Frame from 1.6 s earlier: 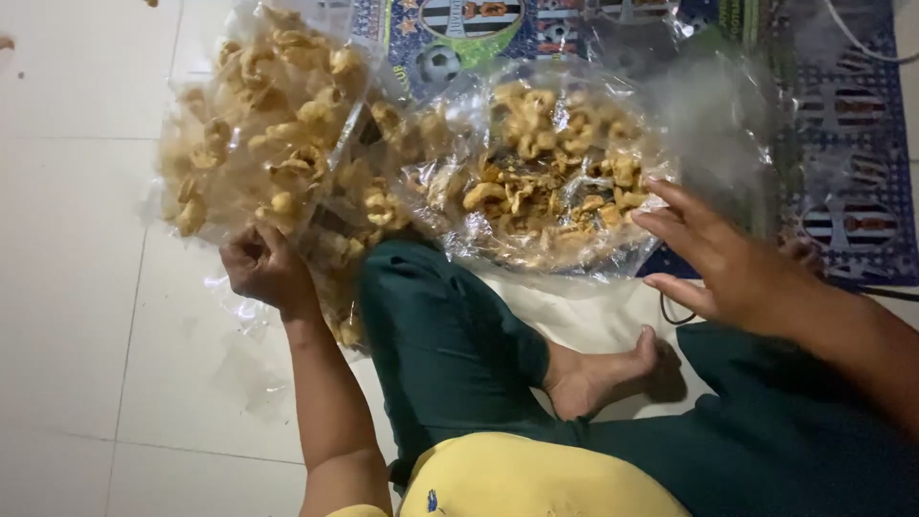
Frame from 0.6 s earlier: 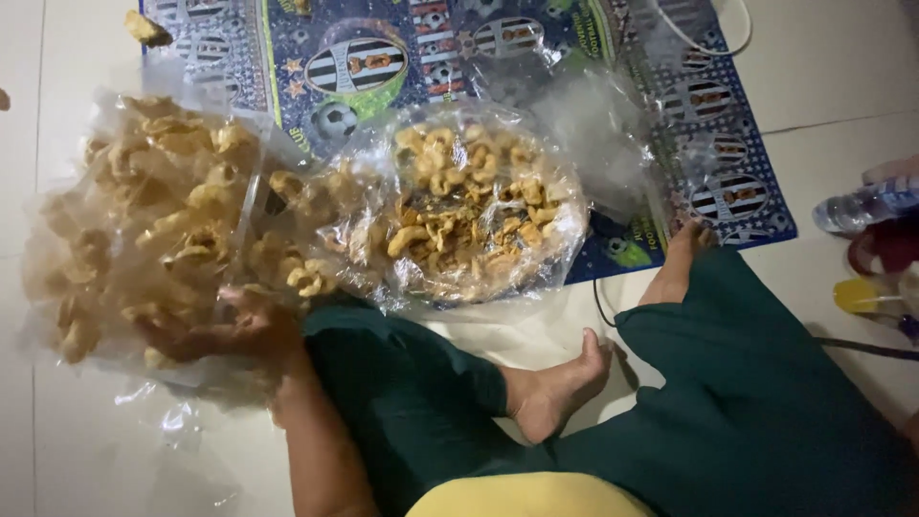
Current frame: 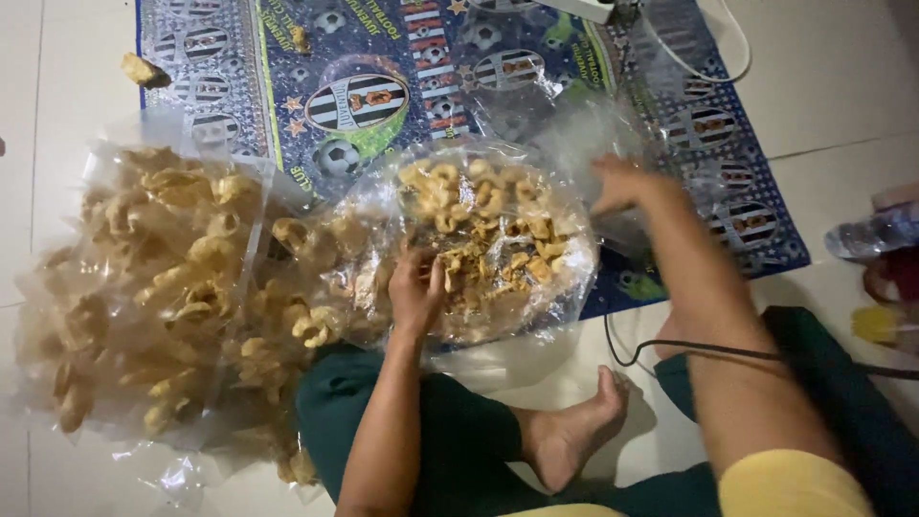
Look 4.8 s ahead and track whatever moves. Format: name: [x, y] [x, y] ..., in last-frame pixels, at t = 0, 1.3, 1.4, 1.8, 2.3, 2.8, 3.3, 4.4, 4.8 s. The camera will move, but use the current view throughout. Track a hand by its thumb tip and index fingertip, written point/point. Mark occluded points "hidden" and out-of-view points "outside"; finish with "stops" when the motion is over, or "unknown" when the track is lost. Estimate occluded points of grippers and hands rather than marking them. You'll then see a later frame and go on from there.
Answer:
bunch of empty clear plastic bags: [610, 165] [608, 163] [605, 150] [583, 100] [412, 301] [425, 305] [427, 305] [450, 353] [450, 353]
small clear plastic bag: hidden hidden hidden hidden hidden hidden hidden [441, 264] [457, 282]
black power cord: [704, 348] [664, 340] [673, 341] [680, 344] [657, 394] [637, 392] [619, 439] stops
left hand: [437, 260]/[436, 253] [413, 246]/[416, 246] [416, 246]/[418, 245] [413, 245]/[416, 242] [378, 295]/[361, 279] [391, 296]/[371, 280] [383, 292]/[372, 275] [426, 302]/[379, 285] [447, 305]/[447, 292]
right hand: [587, 214]/[595, 164] [610, 199]/[609, 193] [623, 189]/[619, 183] [577, 128]/[566, 114] [450, 290]/[432, 276] [481, 285]/[462, 239] [782, 493]/[787, 465] [491, 254]/[486, 245] [482, 266]/[479, 255]

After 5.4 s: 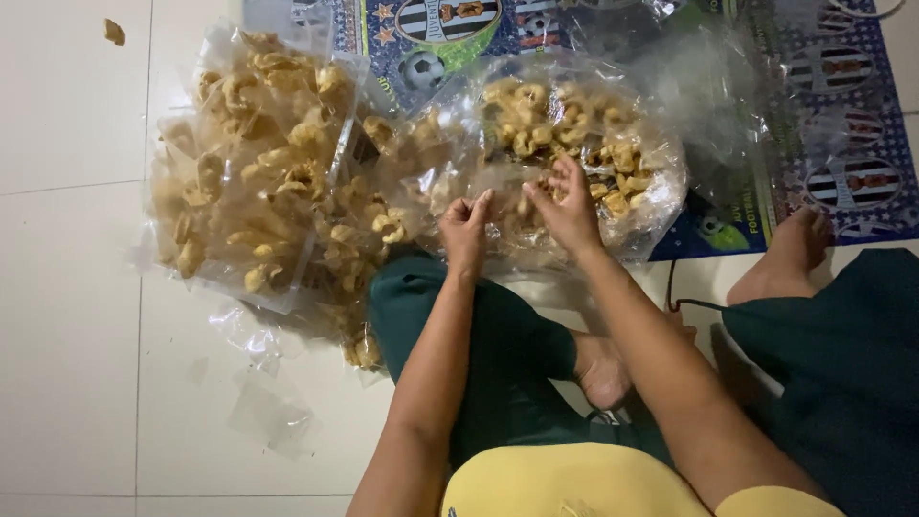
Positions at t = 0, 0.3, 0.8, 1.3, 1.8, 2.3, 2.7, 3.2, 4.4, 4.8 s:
small clear plastic bag: [500, 201] [496, 195] [499, 187] [510, 179] [512, 179] [505, 179] [502, 177] [484, 192] stops
left hand: [491, 191]/[486, 212] [495, 194]/[484, 213] [517, 203]/[492, 220] [509, 200]/[502, 211] [505, 200]/[500, 220] [507, 198]/[501, 220] [532, 211]/[523, 209] [449, 170]/[458, 162] [439, 161]/[442, 148] [430, 160]/[439, 150]
right hand: [525, 187]/[558, 160] [508, 216]/[507, 183] [515, 207]/[509, 186] [546, 187]/[533, 196] [546, 176]/[548, 175] [528, 193]/[525, 191] [511, 191]/[507, 171] [504, 213]/[483, 201] [623, 177]/[638, 151] [613, 171]/[624, 158]

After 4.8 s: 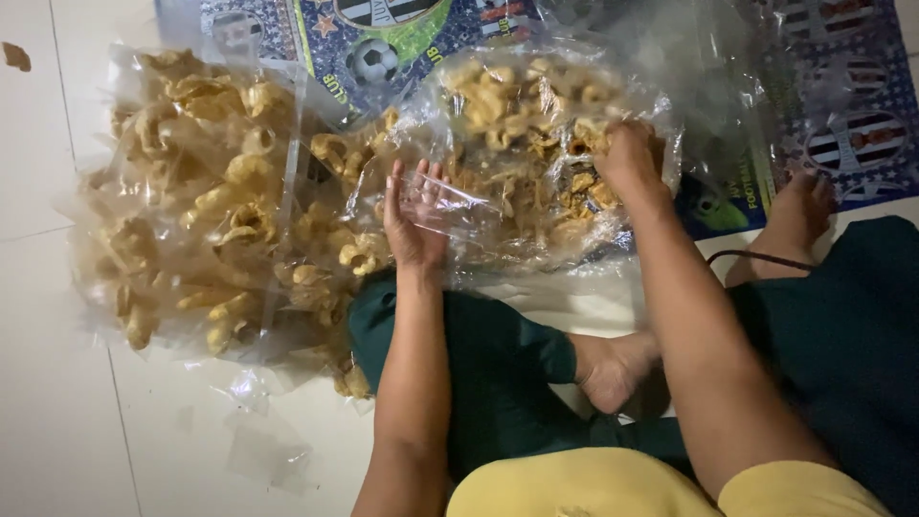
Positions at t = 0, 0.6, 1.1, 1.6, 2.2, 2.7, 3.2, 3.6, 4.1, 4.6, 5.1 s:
small clear plastic bag: [448, 205] [435, 199] [446, 192] [456, 193] [453, 192] [450, 187] [448, 180] [451, 186] [373, 83] [318, 156] [305, 187]
curled pork rind piece: [597, 138] [497, 215] [440, 194] [445, 196] [437, 194] [434, 190] [435, 188] [442, 194] [360, 91] [308, 165] [300, 185]
small pork rind piece: hidden hidden hidden [615, 181] [610, 186] [496, 185] [446, 185] [447, 193] [352, 89] [301, 181] hidden
left hand: [386, 178]/[397, 161] [358, 190]/[389, 170] [378, 183]/[419, 164] [392, 180]/[426, 169] [377, 185]/[420, 166] [373, 188]/[416, 170] [386, 183]/[430, 167] [384, 182]/[440, 160] [379, 184]/[437, 161] [408, 181]/[443, 173] [431, 171]/[454, 155]
right hand: [594, 157]/[605, 141] [526, 230]/[507, 197] [488, 200]/[473, 154] [617, 147]/[611, 141] [600, 177]/[614, 177] [506, 190]/[503, 174] [459, 196]/[458, 183] [486, 200]/[462, 187] [398, 91]/[388, 79] [297, 144]/[301, 138] [304, 228]/[255, 221]

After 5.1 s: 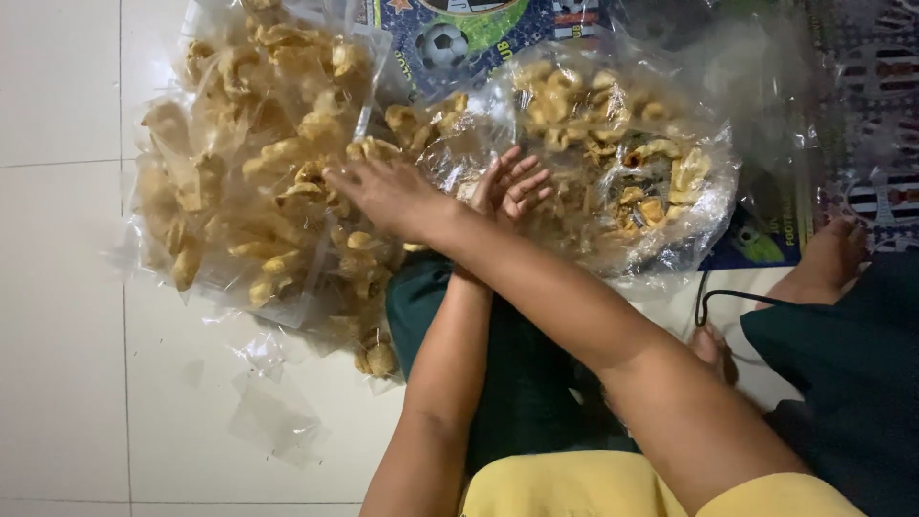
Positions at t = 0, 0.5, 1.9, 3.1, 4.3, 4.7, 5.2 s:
small clear plastic bag: [370, 155] [377, 130] stops
small clear plastic bag: hidden hidden [534, 188] [554, 194] [556, 192] [550, 202] [557, 203]
curled pork rind piece: [370, 151] [371, 117] stops
left hand: [495, 159]/[518, 148] [474, 161]/[487, 146] [513, 186]/[501, 163] [535, 180]/[537, 164] [539, 181]/[531, 188] [551, 191]/[538, 195] [555, 186]/[549, 190]
right hand: [377, 192]/[331, 177] [538, 163]/[526, 153] [557, 192]/[570, 175] [603, 155]/[597, 164] [607, 169]/[612, 166] [548, 194]/[566, 174] [567, 183]/[568, 175]

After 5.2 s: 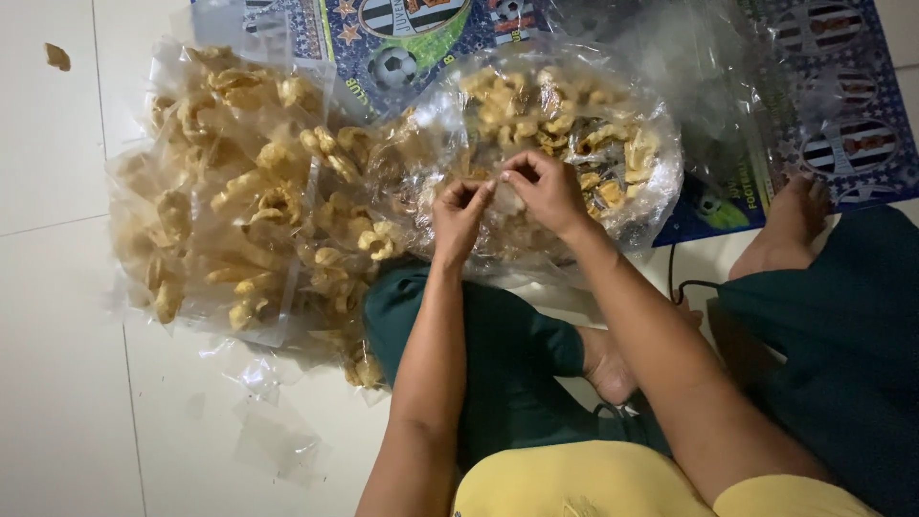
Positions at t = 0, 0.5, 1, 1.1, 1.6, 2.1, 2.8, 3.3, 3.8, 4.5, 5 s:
small clear plastic bag: [500, 198] [490, 195] [485, 199] [481, 200] [484, 193] [489, 188] [466, 189] [462, 193] [464, 199] [474, 193] [472, 196]
large pale pork rind piece: hidden hidden hidden hidden hidden hidden [637, 151] [637, 151] [637, 151] [637, 151] [627, 126]
left hand: [495, 183]/[491, 187] [479, 185]/[483, 184] [482, 193]/[483, 195] [482, 195]/[481, 196] [487, 187]/[488, 185] [491, 177]/[491, 172] [432, 172]/[447, 158] [426, 170]/[447, 156] [434, 176]/[441, 168] [426, 178]/[430, 172] [432, 178]/[438, 171]
right hand: [506, 178]/[504, 171] [506, 184]/[494, 177] [497, 202]/[505, 199] [501, 199]/[505, 200] [495, 207]/[497, 205] [509, 200]/[513, 208] [477, 228]/[486, 222] [477, 236]/[468, 206] [486, 228]/[488, 220] [548, 145]/[545, 153] [625, 141]/[630, 114]

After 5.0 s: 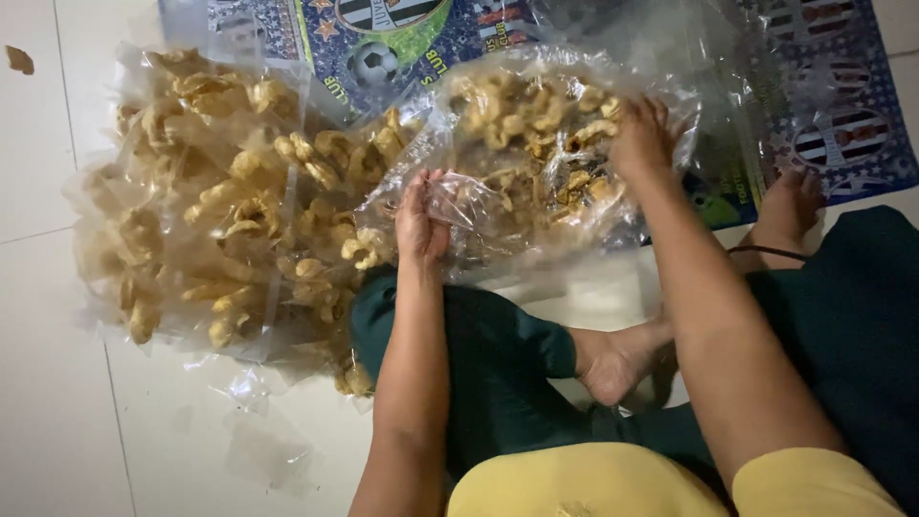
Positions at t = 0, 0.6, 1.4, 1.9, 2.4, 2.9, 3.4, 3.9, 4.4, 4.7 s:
small clear plastic bag: [459, 198] [457, 198] [455, 198] [450, 192] [452, 187] [459, 188] [453, 183] [450, 179] [443, 184] [435, 184]
large pale pork rind piece: [617, 122] [609, 156] [597, 158] [513, 162] [511, 160] [474, 163] [466, 171] [471, 168] [447, 182] [440, 187]
right hand: [615, 138]/[620, 110] [603, 168]/[623, 163] [590, 176]/[598, 153] [501, 177]/[505, 120] [498, 176]/[505, 114] [476, 163]/[485, 120] [467, 169]/[478, 139] [480, 168]/[489, 141] [472, 184]/[463, 167] [464, 195]/[460, 191]

